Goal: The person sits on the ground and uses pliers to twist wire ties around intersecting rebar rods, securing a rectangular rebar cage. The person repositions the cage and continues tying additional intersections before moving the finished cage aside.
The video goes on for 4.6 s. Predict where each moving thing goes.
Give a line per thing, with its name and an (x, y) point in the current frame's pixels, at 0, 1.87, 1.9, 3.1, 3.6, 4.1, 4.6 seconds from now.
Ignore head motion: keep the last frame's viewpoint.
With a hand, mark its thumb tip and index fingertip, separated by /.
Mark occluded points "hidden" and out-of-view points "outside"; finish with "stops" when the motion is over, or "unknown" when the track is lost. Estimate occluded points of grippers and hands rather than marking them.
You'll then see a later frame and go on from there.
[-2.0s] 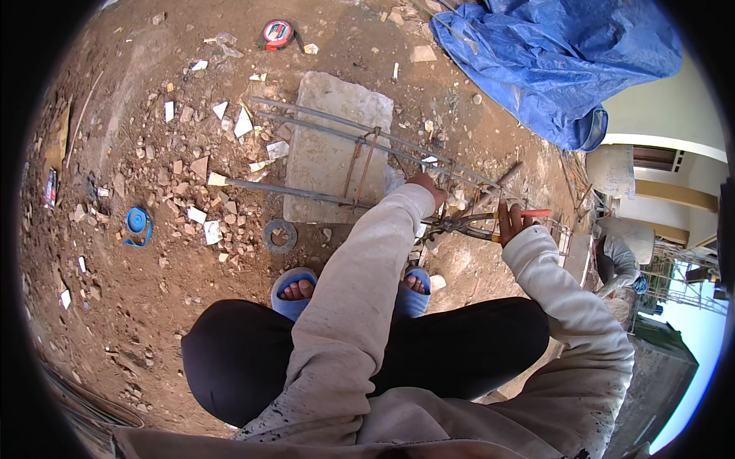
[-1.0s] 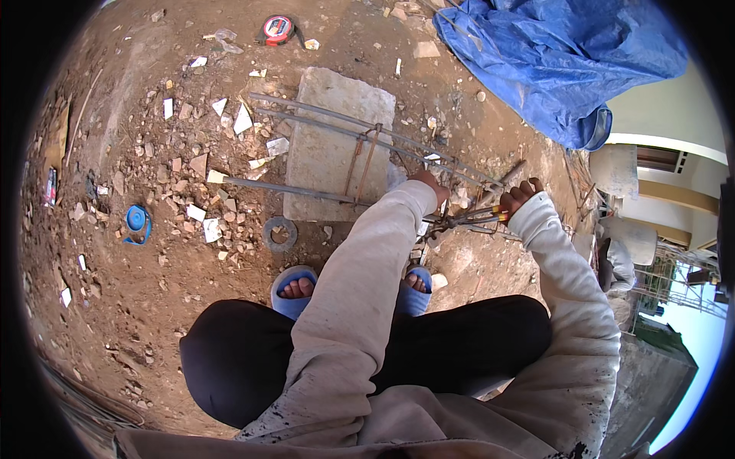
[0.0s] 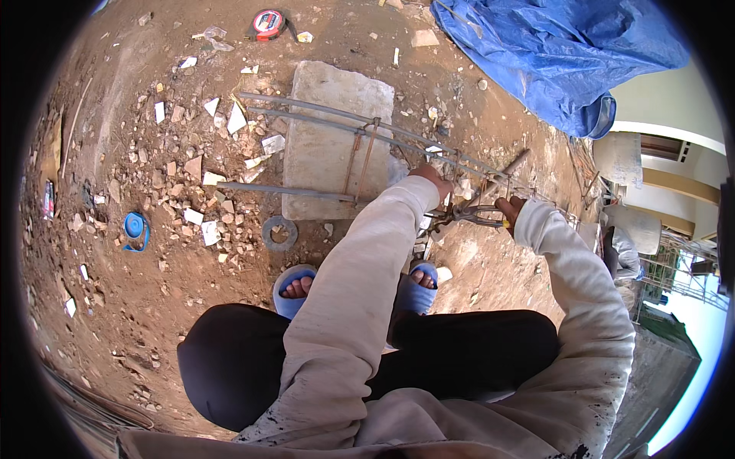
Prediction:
pliers with red and yellow handles: (488, 216) (476, 260) (476, 259) (524, 218) (520, 247) (519, 209) (526, 213)
long rectangular rebar cage: (452, 188) (499, 206) (498, 205) (490, 197) (491, 202) stops
left hand: (449, 185)/(432, 186) (494, 214)/(473, 208) (492, 215)/(472, 209) (485, 209)/(469, 208) (488, 211)/(472, 210) (496, 207)/(475, 206) (494, 208)/(486, 204)
right hand: (510, 229)/(500, 212) (473, 279)/(464, 269) (472, 278)/(463, 269) (536, 221)/(543, 203) (537, 273)/(535, 246) (535, 199)/(538, 188) (542, 216)/(530, 199)

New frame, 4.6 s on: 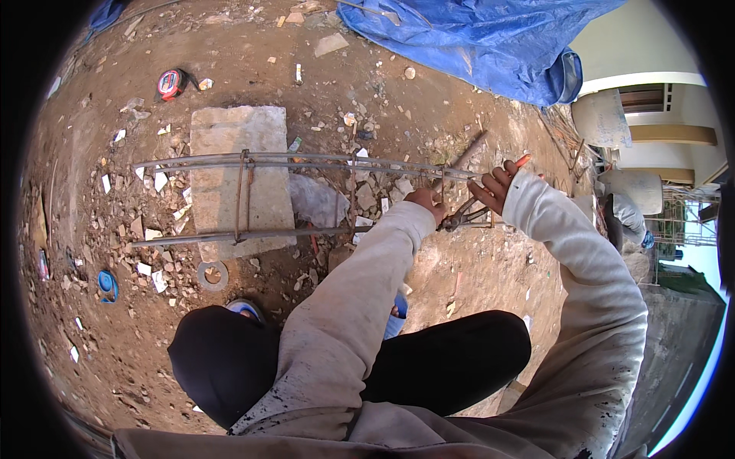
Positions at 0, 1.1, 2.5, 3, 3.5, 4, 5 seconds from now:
pliers with red and yellow handles: (478, 204) (467, 197) (476, 231) (478, 209) (481, 225) (455, 255) (443, 288)
left hand: (442, 206)/(435, 203) (445, 196)/(429, 208) (443, 198)/(431, 209) (444, 199)/(434, 210) (442, 200)/(433, 210) (429, 229)/(428, 214) (424, 217)/(409, 195)
right hand: (499, 203)/(480, 187) (480, 183)/(466, 176) (491, 244)/(496, 231) (495, 204)/(477, 195) (505, 231)/(490, 225) (463, 282)/(450, 267) (439, 303)/(426, 292)

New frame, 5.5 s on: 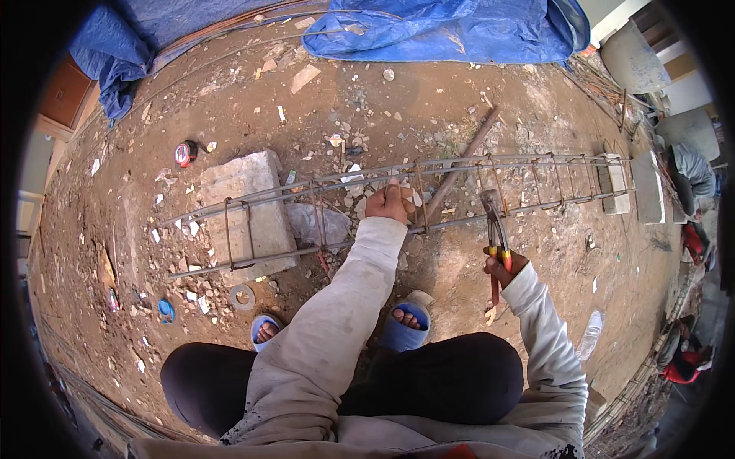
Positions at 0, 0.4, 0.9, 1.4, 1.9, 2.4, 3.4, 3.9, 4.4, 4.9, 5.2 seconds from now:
pliers with red and yellow handles: (497, 241) (492, 134) (476, 139) (451, 135) (467, 153) (456, 139) (459, 140) (434, 144) (511, 127) (515, 174) (468, 157)
long rectangular rebar cage: (423, 199) (443, 195) (451, 199) (433, 198) (430, 199) (426, 195) (423, 198) (410, 201) (415, 201) stops
left hand: (396, 180)/(409, 191) (439, 186)/(437, 181) (450, 192)/(448, 178) (433, 184)/(427, 180) (420, 176)/(423, 174) (404, 166)/(414, 168) (402, 168)/(412, 174) (401, 167)/(405, 176) (403, 162)/(403, 176) (401, 166)/(391, 186) (392, 168)/(398, 178)
right hand: (490, 259)/(486, 255) (511, 140)/(502, 117) (491, 137)/(471, 110) (453, 115)/(448, 110) (501, 165)/(489, 143) (487, 126)/(476, 105) (494, 137)/(465, 125) (463, 137)/(449, 131) (520, 150)/(513, 136) (523, 203)/(513, 177) (493, 187)/(475, 145)

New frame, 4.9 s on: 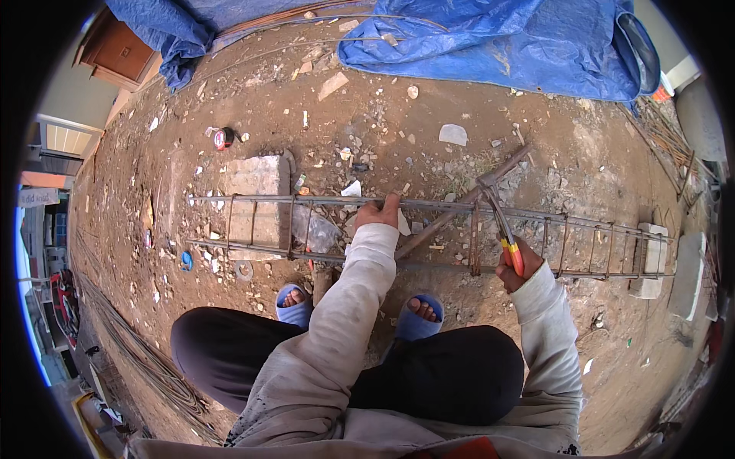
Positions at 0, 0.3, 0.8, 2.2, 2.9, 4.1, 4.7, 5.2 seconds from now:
pliers with red and yellow handles: (504, 232) (448, 203) (449, 209) (494, 335) (547, 185) (514, 180) (525, 187) (516, 178)
long rectangular rebar cage: (404, 233) (396, 232) (397, 230) (412, 234) (422, 240) (437, 247) (446, 248) (443, 249)
left hand: (392, 194)/(384, 209) (379, 195)/(385, 205) (382, 195)/(385, 208) (467, 251)/(459, 254) (486, 216)/(485, 205) (500, 223)/(497, 211) (499, 217)/(503, 210) (502, 231)/(505, 231)
right hand: (502, 267)/(501, 234) (469, 241)/(455, 193) (461, 223)/(459, 193) (492, 348)/(495, 347) (576, 210)/(564, 166) (534, 161)/(518, 141) (552, 185)/(554, 175) (529, 157)/(513, 144)

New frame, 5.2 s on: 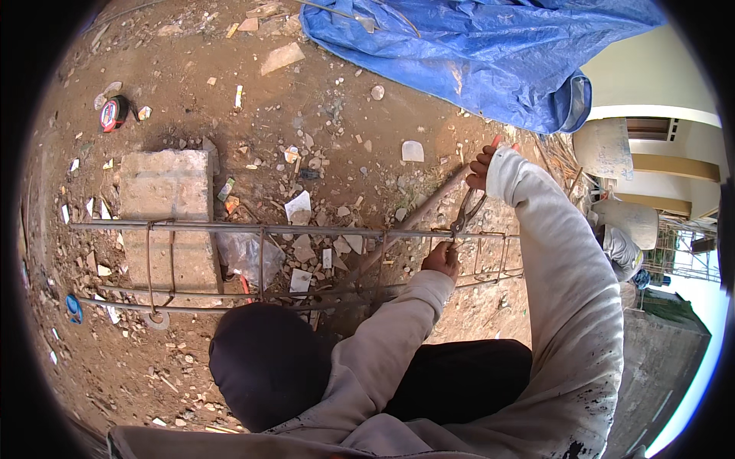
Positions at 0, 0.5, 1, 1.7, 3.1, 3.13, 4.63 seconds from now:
pliers with red and yellow handles: (472, 203) (477, 203) (484, 208) (483, 208) (492, 224) (494, 226) (499, 239)
long rectangular rebar cage: (390, 263) (371, 258) (368, 254) (368, 255) (369, 258) (369, 257) (377, 258)
left hand: (455, 248)/(452, 246) (441, 250)/(432, 240) (442, 250)/(433, 230) (440, 248)/(434, 232) (440, 244)/(437, 237) (440, 245)/(437, 237) (433, 217)/(424, 221)
right hand: (485, 187)/(477, 175) (486, 186)/(478, 177) (484, 184)/(470, 180) (486, 187)/(475, 178) (498, 214)/(493, 202) (498, 210)/(493, 197) (493, 237)/(485, 210)

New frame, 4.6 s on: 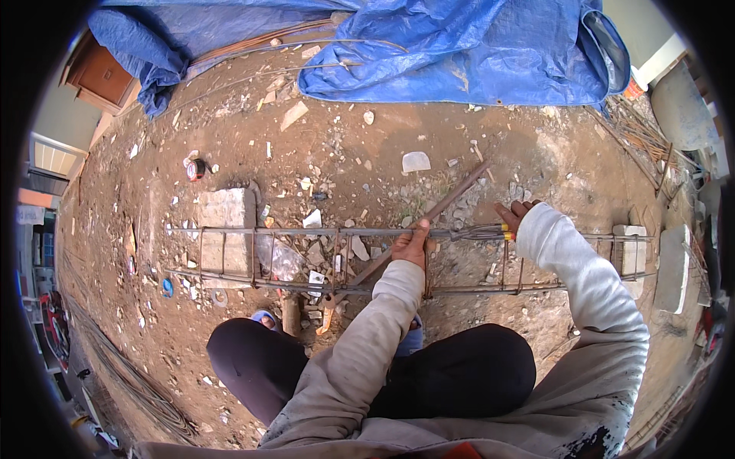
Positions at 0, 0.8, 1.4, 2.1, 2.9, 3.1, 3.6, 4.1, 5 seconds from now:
pliers with red and yellow handles: (491, 232) (456, 256) (456, 259) (453, 263) (461, 336) stops
left hand: (423, 219)/(423, 225) (409, 228)/(416, 242) (416, 229)/(422, 240) (402, 226)/(410, 235) (394, 223)/(396, 226) (386, 222)/(390, 224) (387, 220)/(391, 222) (386, 218)/(388, 220) (405, 213)/(409, 215)
right hand: (513, 236)/(498, 205) (480, 284)/(464, 239) (481, 286)/(471, 238) (458, 292)/(463, 245) (457, 272)/(459, 260) (441, 239)/(439, 229) (438, 240)/(440, 232) (439, 240)/(441, 221) (454, 233)/(454, 225)

